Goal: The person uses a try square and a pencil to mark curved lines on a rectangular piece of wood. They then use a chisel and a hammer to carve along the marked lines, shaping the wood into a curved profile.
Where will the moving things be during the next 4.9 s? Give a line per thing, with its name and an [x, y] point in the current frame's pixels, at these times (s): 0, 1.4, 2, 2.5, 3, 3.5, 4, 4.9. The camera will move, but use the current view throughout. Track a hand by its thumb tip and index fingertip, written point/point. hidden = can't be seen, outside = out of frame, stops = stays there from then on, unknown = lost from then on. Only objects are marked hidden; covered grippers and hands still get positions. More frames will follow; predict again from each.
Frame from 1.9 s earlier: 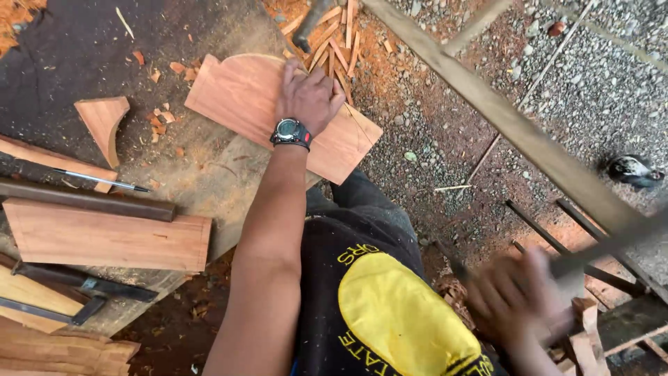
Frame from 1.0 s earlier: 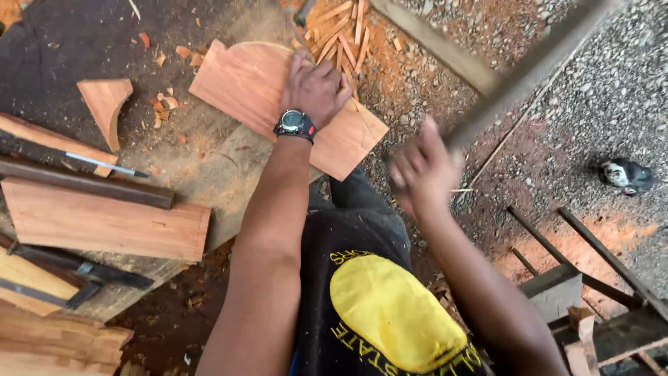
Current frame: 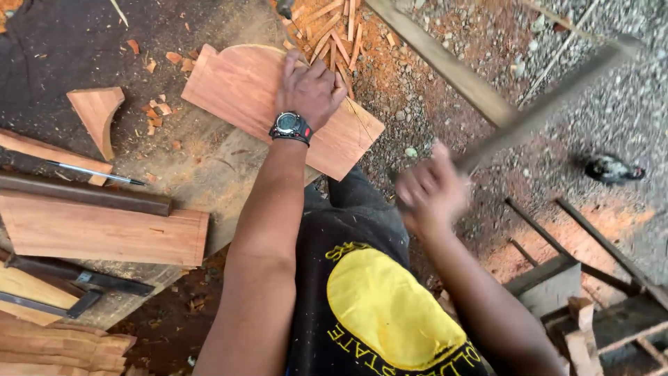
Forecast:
wooden frame saw: [475, 89] [475, 85] [440, 45] [527, 142] [538, 139] [498, 111] [460, 68] [519, 148]
right hand: [440, 158]/[444, 184] [430, 145]/[431, 177] [390, 96]/[399, 115] [544, 269]/[534, 315] [546, 273]/[545, 317] [467, 185]/[466, 223] [420, 127]/[415, 157] [506, 257]/[503, 297]

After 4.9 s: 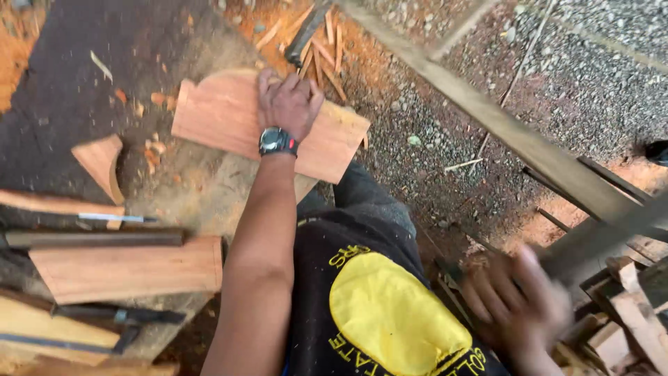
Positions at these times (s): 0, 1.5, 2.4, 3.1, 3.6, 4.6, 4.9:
wooden frame saw: [496, 123] [449, 32] [512, 70] [485, 76] [540, 106] [421, 60] [511, 122]
left hand: [316, 82]/[308, 91] [306, 71]/[297, 81] [306, 71]/[299, 80] [312, 76]/[307, 77] [316, 76]/[306, 84] stops
right hand: [503, 235]/[507, 276] [385, 93]/[381, 115] [436, 140]/[431, 167] [424, 159]/[425, 177] [506, 197]/[507, 233] [406, 122]/[410, 158] [510, 238]/[514, 288]

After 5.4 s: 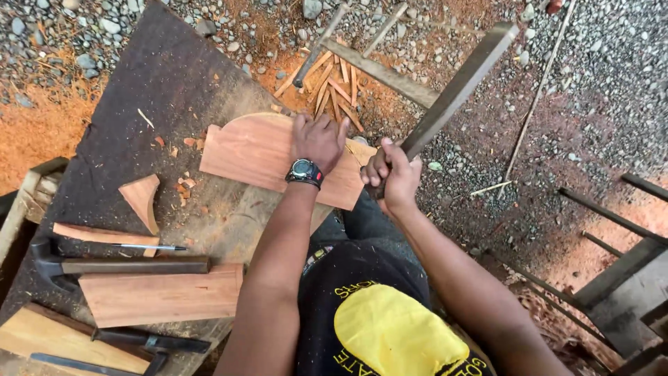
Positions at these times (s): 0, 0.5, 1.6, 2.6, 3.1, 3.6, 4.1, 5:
wooden frame saw: [402, 86] [504, 149] [466, 124] [417, 105] [449, 125] [489, 160] [507, 163] [409, 102]
right hand: [386, 139]/[391, 161] [554, 275]/[546, 338] [472, 215]/[475, 266] [411, 166]/[412, 193] [454, 209]/[452, 247] [523, 281]/[520, 323] [528, 294]/[528, 344] [399, 155]/[395, 182]

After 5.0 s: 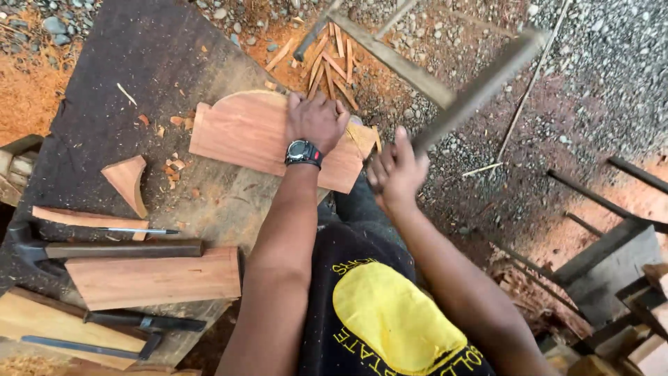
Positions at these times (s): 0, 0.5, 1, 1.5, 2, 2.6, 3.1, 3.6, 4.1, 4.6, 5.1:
wooden frame saw: [417, 78] [450, 102] [491, 134] [503, 146] [464, 115] [474, 132] [445, 104] [424, 89] [388, 46] [459, 98] [490, 127]
wooden board with arched edge and marked curve: [282, 139] [282, 138] [280, 138] [282, 139] [283, 136] [283, 140] [284, 138] [284, 138] [266, 134] [271, 139] [269, 143]
left hand: [337, 102]/[331, 113] [338, 103]/[333, 112] [341, 104]/[331, 113] [339, 101]/[333, 110] [339, 101]/[333, 111] [337, 103]/[332, 115] [337, 103]/[332, 113] [335, 99]/[330, 111] [324, 85]/[313, 102] [324, 91]/[318, 103] [325, 91]/[317, 103]
right hand: [404, 135]/[398, 164] [459, 187]/[453, 230] [509, 249]/[500, 291] [523, 277]/[516, 316] [471, 210]/[466, 246] [477, 207]/[471, 257] [426, 158]/[419, 199] [404, 136]/[402, 164] [375, 104]/[381, 132] [469, 194]/[470, 242] [552, 284]/[541, 331]

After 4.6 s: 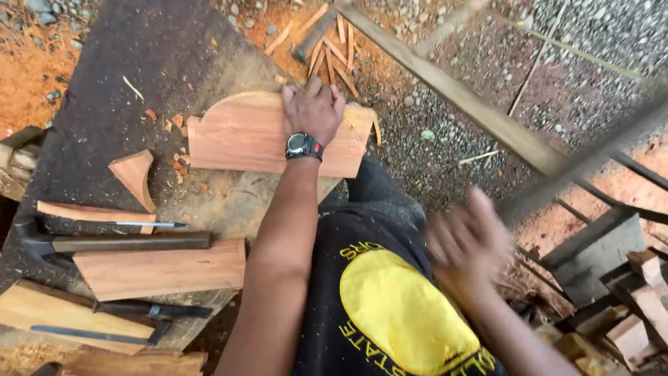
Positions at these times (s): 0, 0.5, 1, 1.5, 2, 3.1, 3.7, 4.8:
wooden frame saw: [475, 104] [509, 139] [475, 103] [438, 84] [419, 74] [457, 107] [473, 133] [504, 153]
right hand: [480, 197]/[480, 243] [561, 288]/[549, 330] [471, 202]/[471, 248] [413, 142]/[416, 177] [395, 130]/[398, 157] [444, 189]/[440, 221] [460, 223]/[460, 249] [534, 293]/[530, 338]

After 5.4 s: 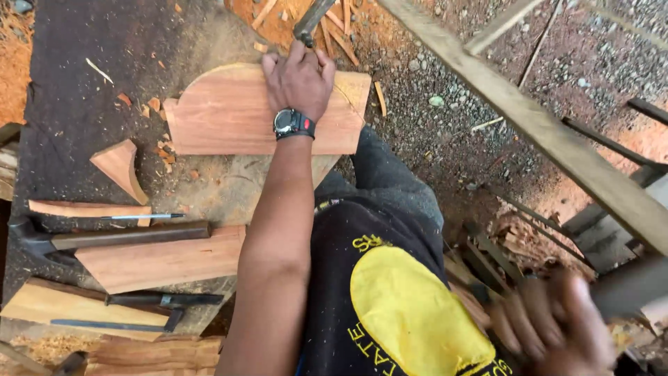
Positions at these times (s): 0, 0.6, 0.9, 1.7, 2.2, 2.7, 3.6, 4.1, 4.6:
wooden frame saw: [532, 117] [531, 125] [450, 46] [529, 109] [495, 91] [449, 38] [524, 112] [537, 99] [478, 52]
right hand: [560, 266]/[550, 301] [554, 277]/[548, 319] [411, 125]/[412, 152] [529, 235]/[525, 282] [463, 154]/[462, 204] [411, 103]/[412, 138] [533, 238]/[527, 284] [531, 217]/[531, 271] [459, 129]/[466, 183]

